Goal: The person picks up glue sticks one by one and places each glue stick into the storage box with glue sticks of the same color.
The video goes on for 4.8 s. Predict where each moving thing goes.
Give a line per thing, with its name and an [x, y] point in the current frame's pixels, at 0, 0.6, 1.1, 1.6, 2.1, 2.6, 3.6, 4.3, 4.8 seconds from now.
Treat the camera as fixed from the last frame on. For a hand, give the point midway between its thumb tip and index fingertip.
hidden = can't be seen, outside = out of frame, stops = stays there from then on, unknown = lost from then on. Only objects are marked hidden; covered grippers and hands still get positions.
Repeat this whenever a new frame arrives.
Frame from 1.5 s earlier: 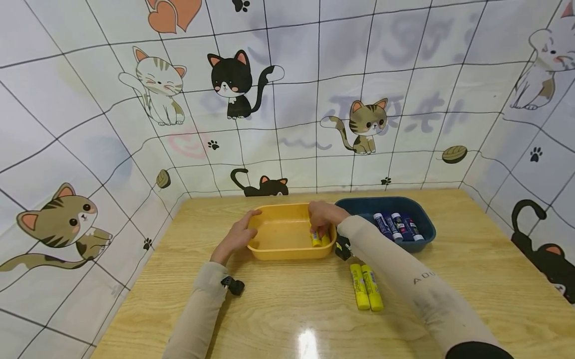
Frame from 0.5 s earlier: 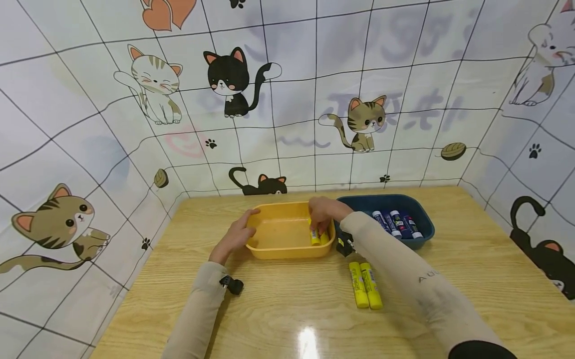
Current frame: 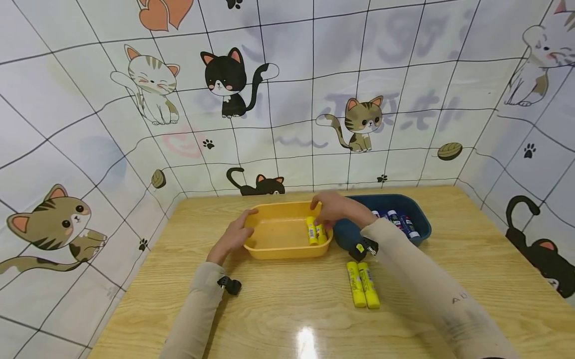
yellow glue stick: [368, 285] [368, 285] [368, 285] [368, 285] [368, 285] [369, 285] [369, 283] [367, 273] [369, 268]
right hand: [316, 217] [340, 238] [356, 255] [362, 268] [361, 271] [364, 277] [366, 279] [365, 268] [366, 264]

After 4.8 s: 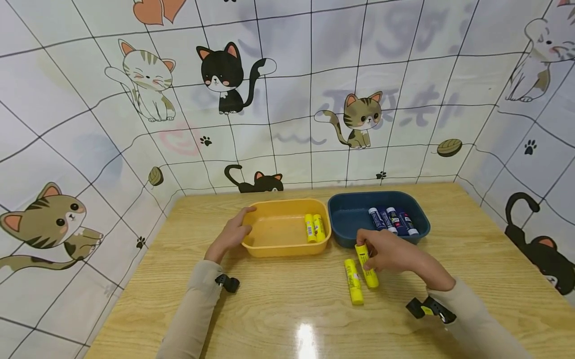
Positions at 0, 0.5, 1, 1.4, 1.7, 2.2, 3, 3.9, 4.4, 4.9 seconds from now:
yellow glue stick: [367, 266] [376, 253] [372, 245] [356, 231] [345, 224] [323, 210] [307, 208] [296, 221] [299, 223] [301, 227]
right hand: [364, 261] [374, 248] [371, 238] [357, 223] [346, 217] [324, 202] [307, 199] [295, 210] [300, 213] [299, 216]

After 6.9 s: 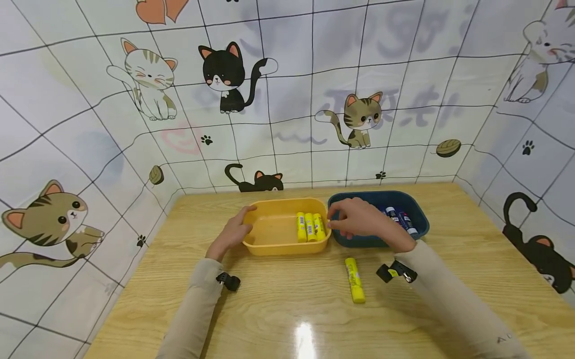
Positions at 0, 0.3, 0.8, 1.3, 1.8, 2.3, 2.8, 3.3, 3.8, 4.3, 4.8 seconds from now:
right hand: [331, 224] [347, 245] [349, 257] [350, 265] [351, 270] [354, 273] [354, 273] [354, 272] [354, 270] [352, 267] [352, 265]

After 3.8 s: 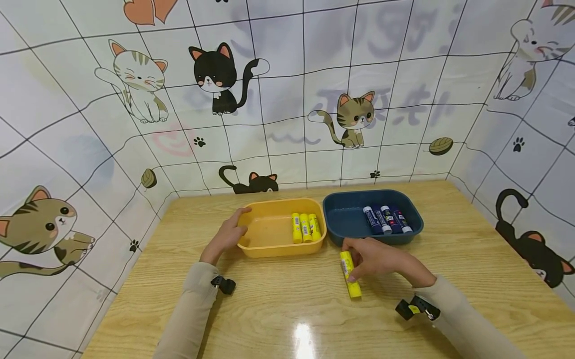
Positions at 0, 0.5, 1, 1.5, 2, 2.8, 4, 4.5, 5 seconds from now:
yellow glue stick: [350, 274] [349, 272] [349, 272] [350, 268] [351, 264] [343, 251] [293, 216] [280, 213] [279, 220]
right hand: [349, 270] [347, 267] [347, 265] [349, 261] [350, 256] [343, 243] [293, 208] [281, 206] [280, 212]

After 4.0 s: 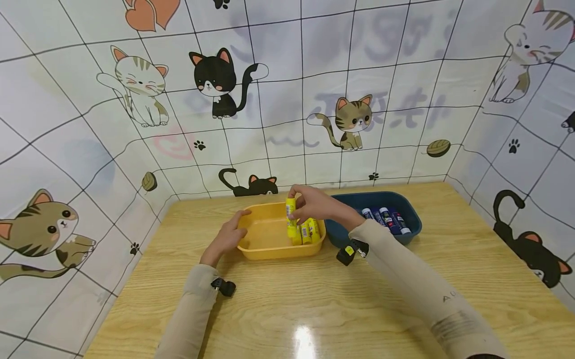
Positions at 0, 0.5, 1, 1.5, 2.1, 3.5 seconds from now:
yellow glue stick: [292, 217] [279, 215] [279, 222] [282, 226] [287, 231] [287, 231]
right hand: [293, 210] [281, 208] [279, 214] [283, 218] [287, 222] [321, 225]

